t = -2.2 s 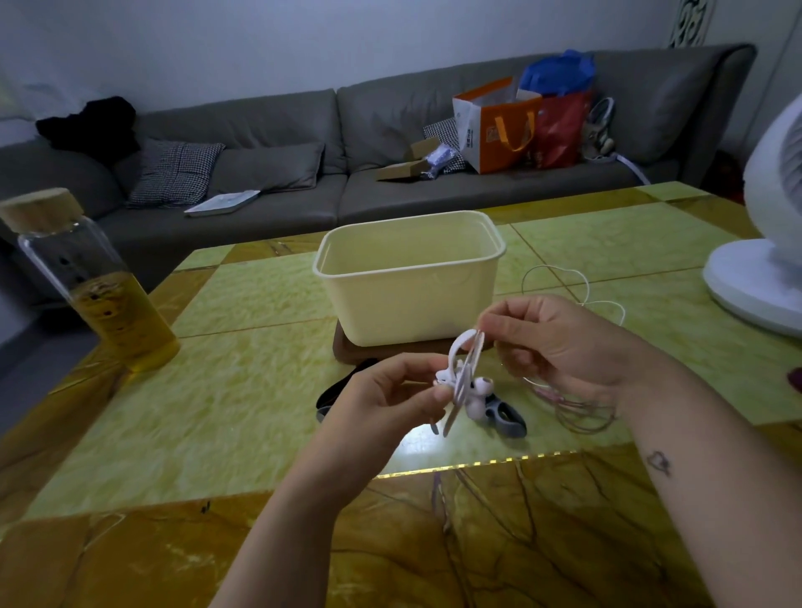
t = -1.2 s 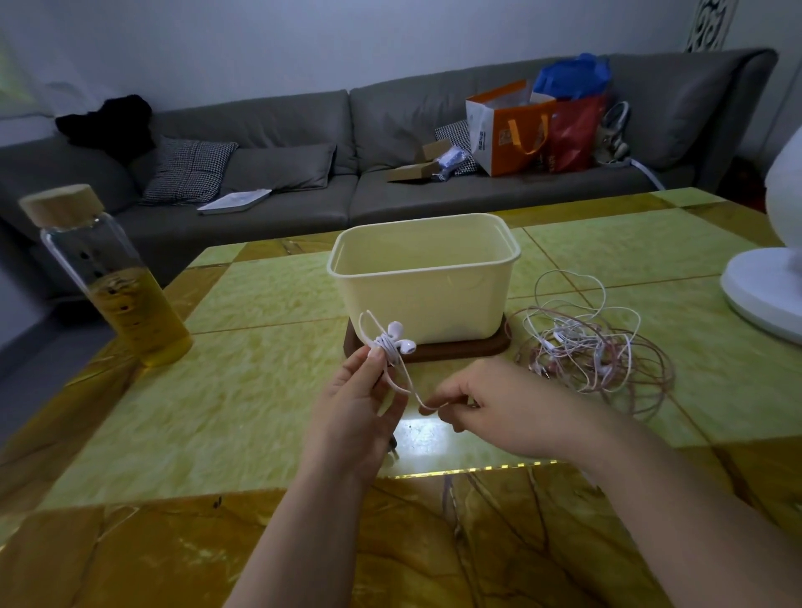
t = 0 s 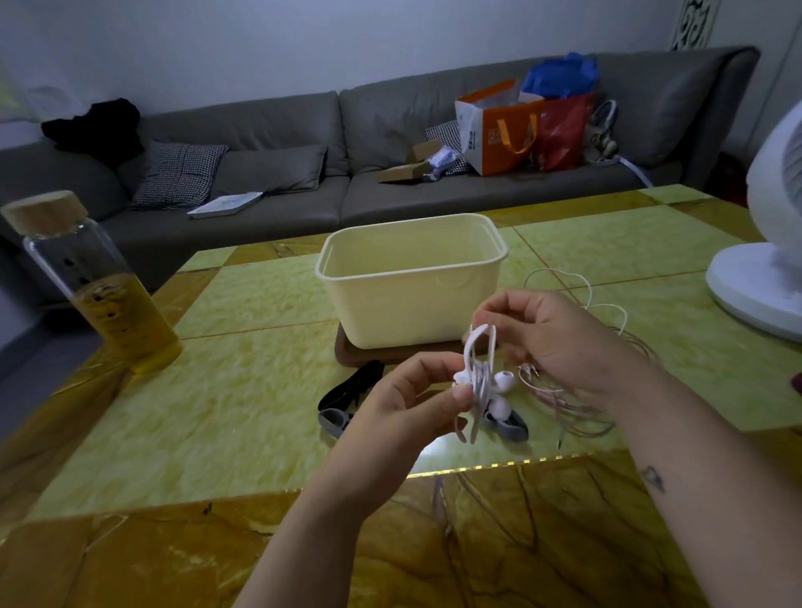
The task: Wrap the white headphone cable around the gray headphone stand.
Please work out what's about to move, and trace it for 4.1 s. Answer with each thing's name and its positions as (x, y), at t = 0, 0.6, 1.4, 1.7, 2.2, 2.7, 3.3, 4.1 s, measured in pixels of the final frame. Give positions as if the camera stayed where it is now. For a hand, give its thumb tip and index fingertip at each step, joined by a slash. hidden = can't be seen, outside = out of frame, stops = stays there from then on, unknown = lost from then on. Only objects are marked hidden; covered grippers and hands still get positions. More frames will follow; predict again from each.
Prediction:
white earphones on pale cable winder: (480, 382) (375, 338) (475, 388) (410, 343) (387, 352) (428, 353) (424, 380) (435, 393)
left hand: (472, 392)/(485, 374) (371, 345)/(377, 342) (471, 395)/(471, 376) (403, 353)/(405, 338) (378, 351)/(385, 347) (431, 362)/(435, 347) (448, 373)/(447, 361) (448, 388)/(437, 361)
right hand: (470, 320)/(470, 329) (415, 373)/(405, 383) (470, 328)/(470, 339) (406, 355)/(409, 374) (407, 378)/(416, 385) (427, 349)/(428, 354) (425, 354)/(429, 335) (422, 375)/(422, 370)

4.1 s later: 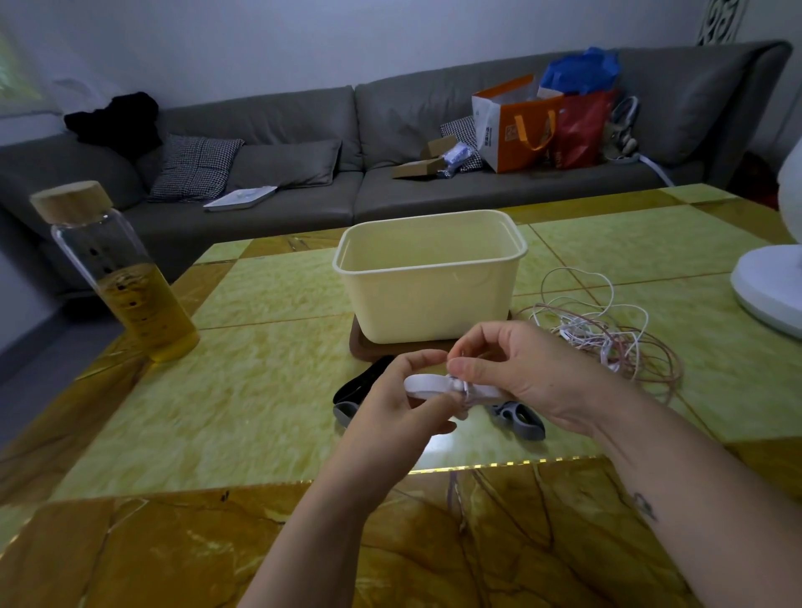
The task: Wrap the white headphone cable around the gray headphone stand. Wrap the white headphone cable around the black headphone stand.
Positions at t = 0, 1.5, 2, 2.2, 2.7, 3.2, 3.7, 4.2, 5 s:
white earphones on pale cable winder: (455, 389) (420, 354) (437, 249) hidden hidden hidden hidden hidden hidden
white wired earphones: (584, 330) (584, 330) (587, 338) (587, 340) (589, 345) (554, 362) (557, 379) (579, 357) (563, 280)
white wired earphones: (614, 351) (614, 351) (612, 349) (611, 348) (610, 347) (582, 353) (577, 395) (613, 374) (600, 304)
pink wired earphones: (633, 359) (633, 359) (633, 359) (633, 359) (608, 370) (564, 433) (576, 435) (613, 420) (670, 366)
gray cable winder: (518, 419) (518, 419) (518, 419) (518, 419) (518, 419) (463, 401) (460, 403) stops
left hand: (468, 384)/(456, 357) (443, 349)/(427, 339) (394, 365)/(396, 344) (391, 371)/(396, 350) (475, 410)/(489, 371) (449, 397)/(460, 383) (525, 402)/(529, 376) (508, 330)/(508, 329) (412, 221)/(446, 194)
right hand: (443, 370)/(442, 365) (449, 362)/(437, 348) (445, 222)/(449, 206) (458, 249)/(451, 236) (556, 411)/(551, 378) (528, 406)/(521, 396) (573, 371)/(571, 363) (638, 313)/(629, 324) (584, 176)/(580, 190)

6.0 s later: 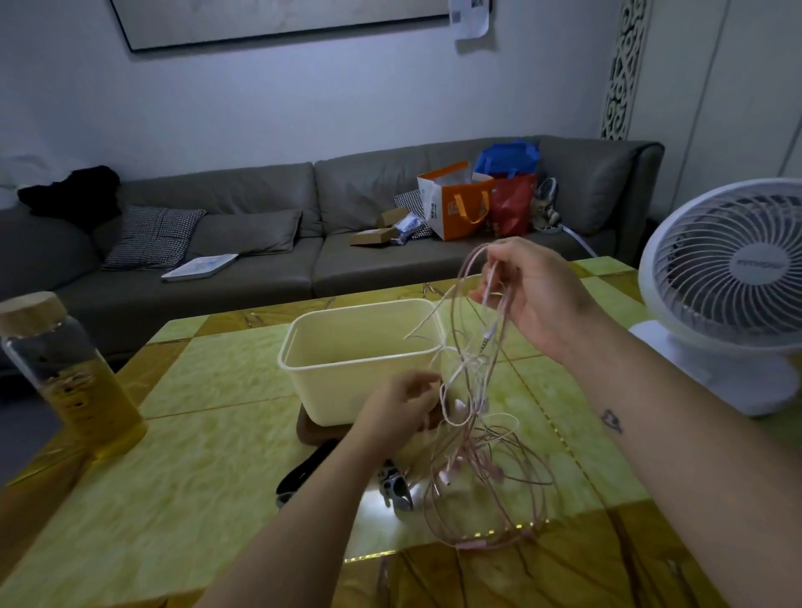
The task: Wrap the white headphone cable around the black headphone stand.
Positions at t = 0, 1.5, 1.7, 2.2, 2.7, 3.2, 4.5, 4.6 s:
white wired earphones: (464, 376) (411, 379) (410, 394) (402, 416) (393, 414) (403, 411) (405, 420) (405, 420)
white wired earphones: (479, 395) (452, 421) (451, 423) (457, 444) (455, 442) (446, 440) (460, 442) (460, 442)
pink wired earphones: (482, 470) (423, 445) (419, 456) (414, 470) (406, 467) (414, 471) (409, 491) (409, 491)
left hand: (434, 389)/(441, 387) (315, 379)/(333, 355) (345, 413)/(335, 366) (411, 394)/(413, 384) (398, 381)/(395, 376) (408, 390)/(415, 377) (418, 409)/(415, 402) (420, 400)/(421, 390)
right hand: (484, 247)/(478, 259) (420, 342)/(405, 341) (413, 351)/(394, 353) (421, 369)/(418, 365) (400, 389)/(399, 381) (398, 386)/(413, 395) (430, 358)/(421, 361) (431, 358)/(422, 360)

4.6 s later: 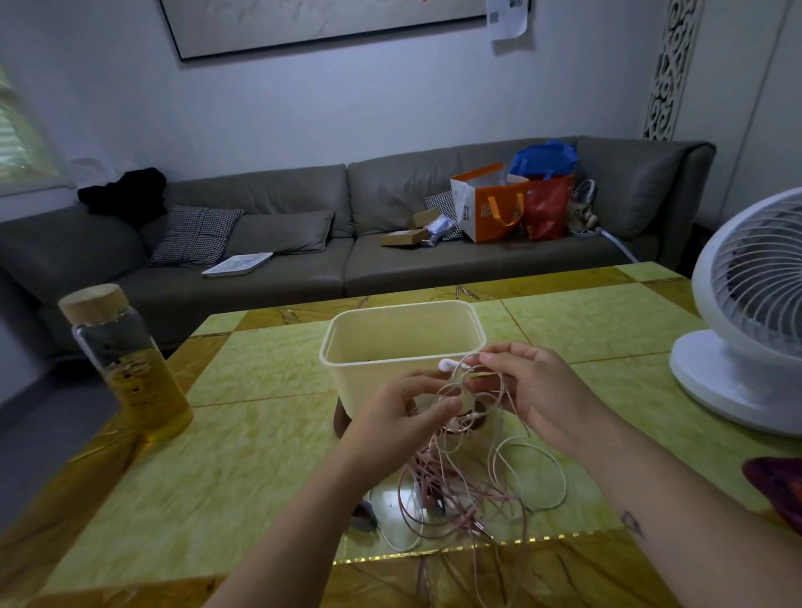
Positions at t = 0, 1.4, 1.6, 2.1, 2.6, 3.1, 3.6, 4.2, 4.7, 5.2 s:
white wired earphones: (451, 420) (436, 398) (434, 392) (403, 417) (402, 354) (408, 377) (419, 384) (397, 382) (439, 380) (415, 390)
white wired earphones: (508, 445) (516, 429) (509, 418) (494, 452) (489, 460) (486, 433) (507, 472) (517, 470) (509, 486) (511, 476)
pink wired earphones: (457, 491) (462, 479) (456, 480) (427, 486) (442, 485) (425, 500) stops
left hand: (468, 400)/(467, 391) (411, 378)/(415, 389) (396, 353)/(404, 364) (363, 329)/(385, 337) (345, 292)/(373, 287) (392, 354)/(402, 333) (398, 345)/(413, 342) (365, 319)/(392, 329) (436, 327)/(444, 345) (383, 337)/(394, 337)
right hand: (478, 360)/(469, 361) (530, 324)/(519, 336) (538, 325)/(525, 336) (511, 356)/(514, 376) (428, 379)/(422, 403) (462, 334)/(432, 351) (474, 394)/(462, 392) (478, 402)/(470, 414) (447, 441)/(441, 451) (462, 405)/(462, 421)

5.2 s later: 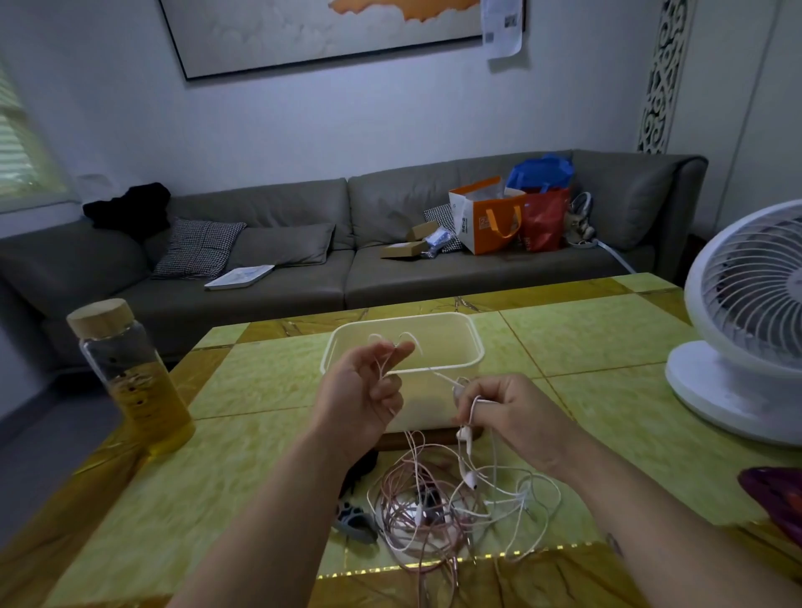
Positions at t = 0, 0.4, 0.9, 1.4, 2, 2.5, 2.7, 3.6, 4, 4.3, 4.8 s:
white wired earphones: (414, 401) (433, 404) (422, 403) (444, 412) (428, 416) (380, 427) (392, 486) (394, 496) (383, 391) (363, 324) (363, 287)
white wired earphones: (508, 485) (508, 488) (510, 485) (510, 487) (509, 494) (515, 497) (506, 518) (545, 516) (524, 514) (535, 484) (535, 484)
left hand: (383, 349)/(393, 350) (450, 369)/(455, 393) (397, 362)/(414, 387) (464, 392)/(461, 371) (446, 351)/(451, 355) (376, 350)/(381, 352) (395, 444)/(394, 438) (373, 479)/(375, 484) (359, 369)/(369, 373) (316, 308)/(332, 303) (282, 318)/(298, 307)
right hand: (459, 416)/(460, 432) (460, 414)/(447, 424) (488, 396)/(476, 417) (478, 392)/(468, 416) (456, 434)/(456, 461) (512, 435)/(505, 433) (476, 472)/(481, 428) (516, 472)/(492, 476) (463, 473)/(443, 452) (478, 393)/(490, 408) (504, 256)/(480, 292)

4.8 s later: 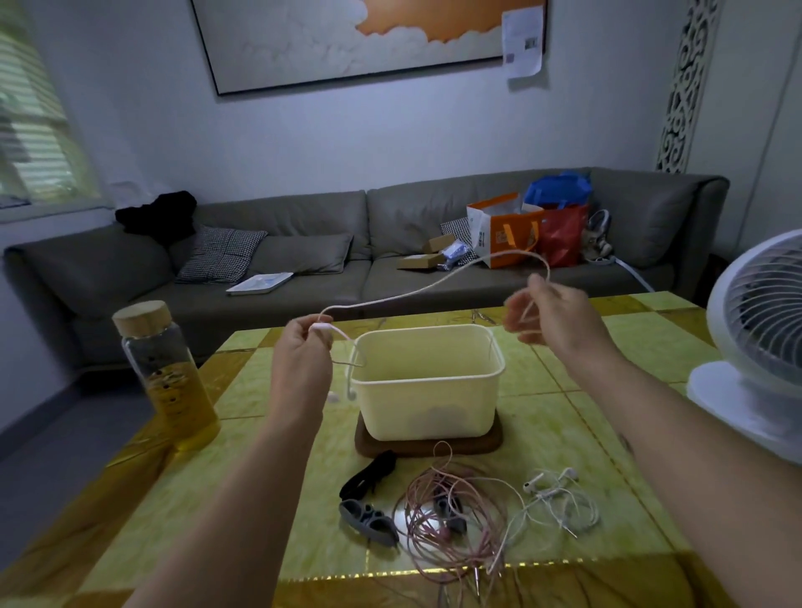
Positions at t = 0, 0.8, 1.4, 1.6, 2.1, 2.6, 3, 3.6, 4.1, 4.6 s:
white wired earphones: (395, 297) (371, 505) (336, 545) (327, 532) (297, 522) (304, 512) (328, 541) outside (384, 532) (370, 543)
white wired earphones: (559, 499) (561, 482) (562, 472) (571, 510) (570, 488) (570, 488) (570, 488) hidden hidden hidden
pink wired earphones: (451, 519) (449, 527) (464, 490) (464, 499) (466, 507) (468, 516) stops
black cable winder: (368, 475) (368, 475) (368, 475) (368, 475) (354, 483) (375, 441) (366, 465) (396, 497) (372, 461) (357, 461)
left hand: (318, 323)/(333, 314) (357, 444)/(367, 460) (328, 424)/(336, 410) (306, 402)/(318, 383) (272, 389)/(293, 371) (274, 384)/(296, 367) (307, 415)/(331, 422) (365, 491)/(401, 427) (372, 465)/(358, 461) (372, 468)/(379, 452)
right hand: (531, 272)/(507, 306) (385, 444)/(376, 438) (497, 541)/(487, 508) (492, 508)/(508, 515) (368, 468)/(350, 459) (373, 426)/(376, 429) (362, 443)/(330, 447) (383, 463)/(398, 482) (426, 420)/(411, 430) (383, 452)/(356, 447)

